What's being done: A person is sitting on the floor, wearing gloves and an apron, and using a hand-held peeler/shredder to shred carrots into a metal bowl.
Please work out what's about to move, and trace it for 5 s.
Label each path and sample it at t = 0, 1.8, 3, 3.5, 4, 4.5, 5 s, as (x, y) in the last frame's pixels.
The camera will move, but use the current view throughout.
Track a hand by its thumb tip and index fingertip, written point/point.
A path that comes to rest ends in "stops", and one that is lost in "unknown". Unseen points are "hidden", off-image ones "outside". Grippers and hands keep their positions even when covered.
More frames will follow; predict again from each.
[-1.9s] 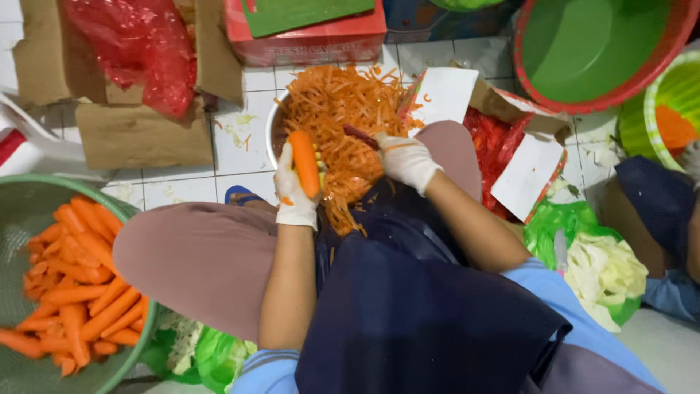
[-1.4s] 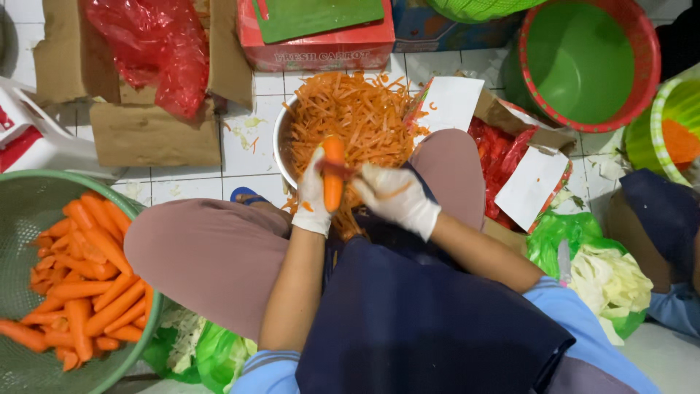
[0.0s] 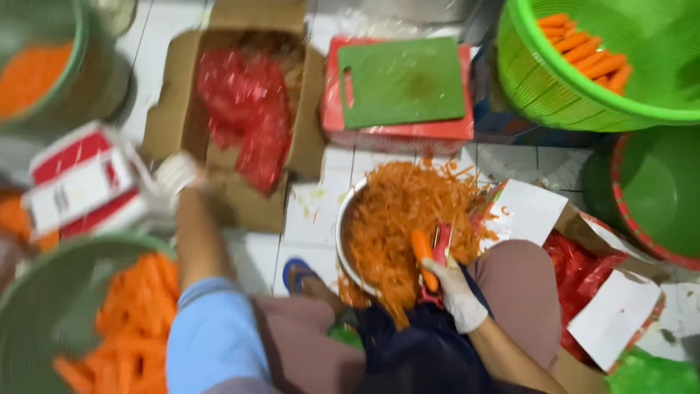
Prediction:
thick orange carrot: (423, 257) (459, 238) (408, 294) (394, 290) (397, 280) stops
red hand peeler: (439, 254) (481, 233) (425, 246) (413, 258) (422, 251) (425, 247) (420, 259)
left hand: (196, 174)/(190, 177) (609, 105)/(580, 102) (399, 257)/(415, 269) (386, 257)/(398, 265) (393, 253)/(407, 259) (393, 256)/(411, 261) (394, 257)/(413, 261)
right hand: (422, 269)/(429, 262) (458, 250)/(466, 242) (442, 272)/(448, 261) (429, 285)/(436, 282) (433, 279)/(444, 277) (440, 274)/(448, 271) (433, 286)/(441, 276)

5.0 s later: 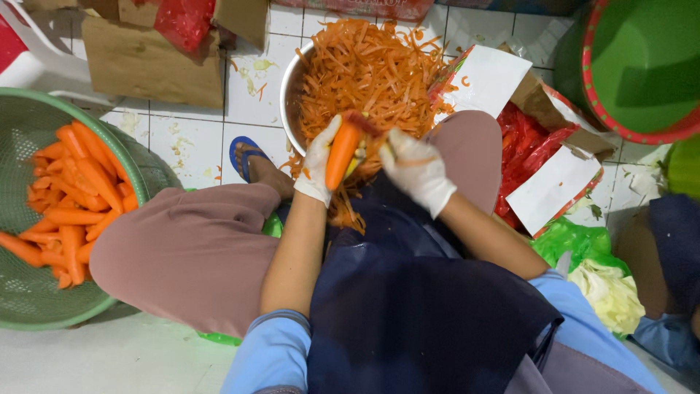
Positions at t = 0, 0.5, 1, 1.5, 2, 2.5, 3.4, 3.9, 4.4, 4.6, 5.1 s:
thick orange carrot: (342, 153) (357, 146) (347, 141) (345, 141) (347, 146) (344, 139) (351, 169) (351, 172) (342, 151) (310, 140) (320, 134)
red hand peeler: (367, 127) (380, 123) (360, 132) (370, 119) (371, 120) (358, 129) (378, 119) (368, 135) (397, 111) (382, 122) (362, 127)
left hand: (339, 125)/(361, 132) (376, 163)/(372, 143) (351, 149)/(348, 138) (343, 147)/(339, 135) (338, 155)/(336, 142) (364, 145)/(354, 134) (362, 190)/(376, 163) (357, 182)/(373, 165) (355, 144)/(341, 129) (278, 116)/(302, 118) (274, 123)/(301, 125)
right hand: (379, 154)/(389, 145) (390, 152)/(399, 140) (376, 159)/(387, 142) (376, 153)/(384, 140) (383, 149)/(394, 137) (373, 152)/(385, 140) (385, 151)/(397, 136) (378, 155)/(391, 144) (396, 136)/(409, 124) (376, 157)/(389, 139) (364, 158)/(375, 144)

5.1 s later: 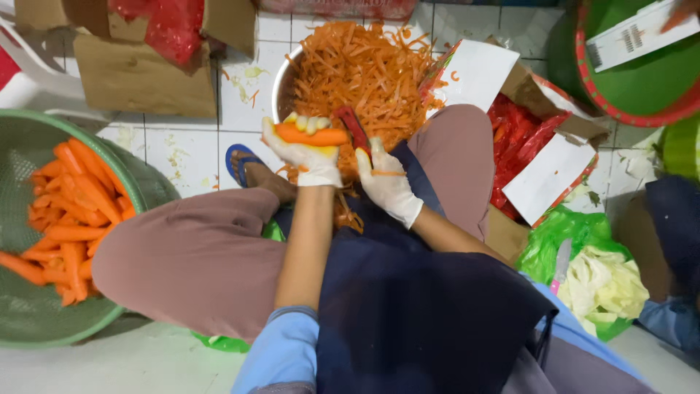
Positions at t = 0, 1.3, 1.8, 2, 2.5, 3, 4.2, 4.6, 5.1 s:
thick orange carrot: (311, 136) (436, 124) (584, 143) (635, 185) (639, 298) (655, 282) (655, 282) (655, 282) hidden
red hand peeler: (353, 128) (424, 130) (504, 189) (574, 223) (602, 298) (543, 175) (487, 161) (474, 150) (397, 150)
slender orange carrot: hidden hidden hidden hidden hidden hidden (486, 145) (447, 138) (368, 113)
left hand: (266, 128)/(293, 128) (327, 117)/(355, 108) (471, 139)/(467, 119) (478, 127)/(483, 111) (473, 121)/(478, 112) (441, 108)/(444, 98) (376, 105)/(379, 96) (434, 109)/(435, 101) (358, 83)/(365, 76)
right hand: (357, 159)/(368, 144) (395, 146)/(396, 141) (477, 188)/(478, 190) (552, 211)/(543, 220) (582, 301)/(586, 311) (533, 183)/(538, 183) (489, 145)/(488, 151) (455, 160)/(468, 149) (402, 178)/(409, 165)

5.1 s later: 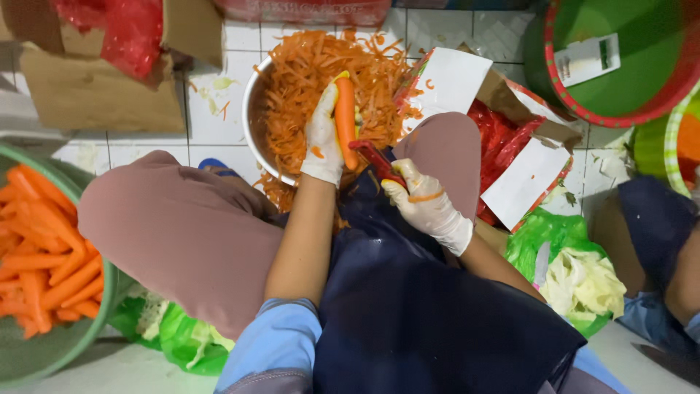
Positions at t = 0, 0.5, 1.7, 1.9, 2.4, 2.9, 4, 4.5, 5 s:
red hand peeler: (377, 162) (365, 153) (342, 176) (357, 106) (346, 117) (333, 138) (334, 144) (328, 164) (329, 163)
slender orange carrot: (346, 123) (349, 139) (325, 137) (333, 145) (325, 145) (324, 139) stops
left hand: (334, 93)/(341, 84) (348, 111)/(358, 114) (319, 115)/(331, 121) (328, 121)/(341, 128) (322, 116)/(333, 111) (319, 115)/(331, 116) (320, 114)/(328, 103) (318, 109)/(338, 118) (319, 109)/(330, 98)
right hand: (384, 191)/(390, 177) (376, 178)/(381, 164) (362, 196)/(363, 179) (369, 145)/(376, 134) (360, 148)/(371, 147) (350, 157)/(362, 160) (352, 163)/(357, 162) (347, 172)/(357, 174) (357, 180)/(367, 174)

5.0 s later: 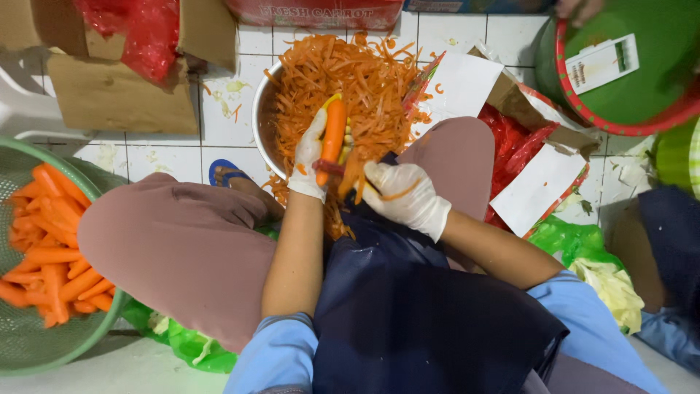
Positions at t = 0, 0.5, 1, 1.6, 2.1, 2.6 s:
red hand peeler: (335, 170) (364, 112) (382, 83) (388, 89) (370, 103) (347, 168)
slender orange carrot: (331, 141) (329, 142) (348, 148) (344, 149) stops
left hand: (328, 116)/(339, 105) (328, 117)/(340, 111) (346, 125)/(356, 114) (345, 124)/(354, 113) (346, 126)/(356, 115) (339, 123)/(358, 130)
right hand: (362, 187)/(372, 181) (385, 151)/(395, 148) (393, 119)/(403, 118) (389, 122)/(406, 112) (382, 138)/(392, 128) (364, 188)/(375, 175)

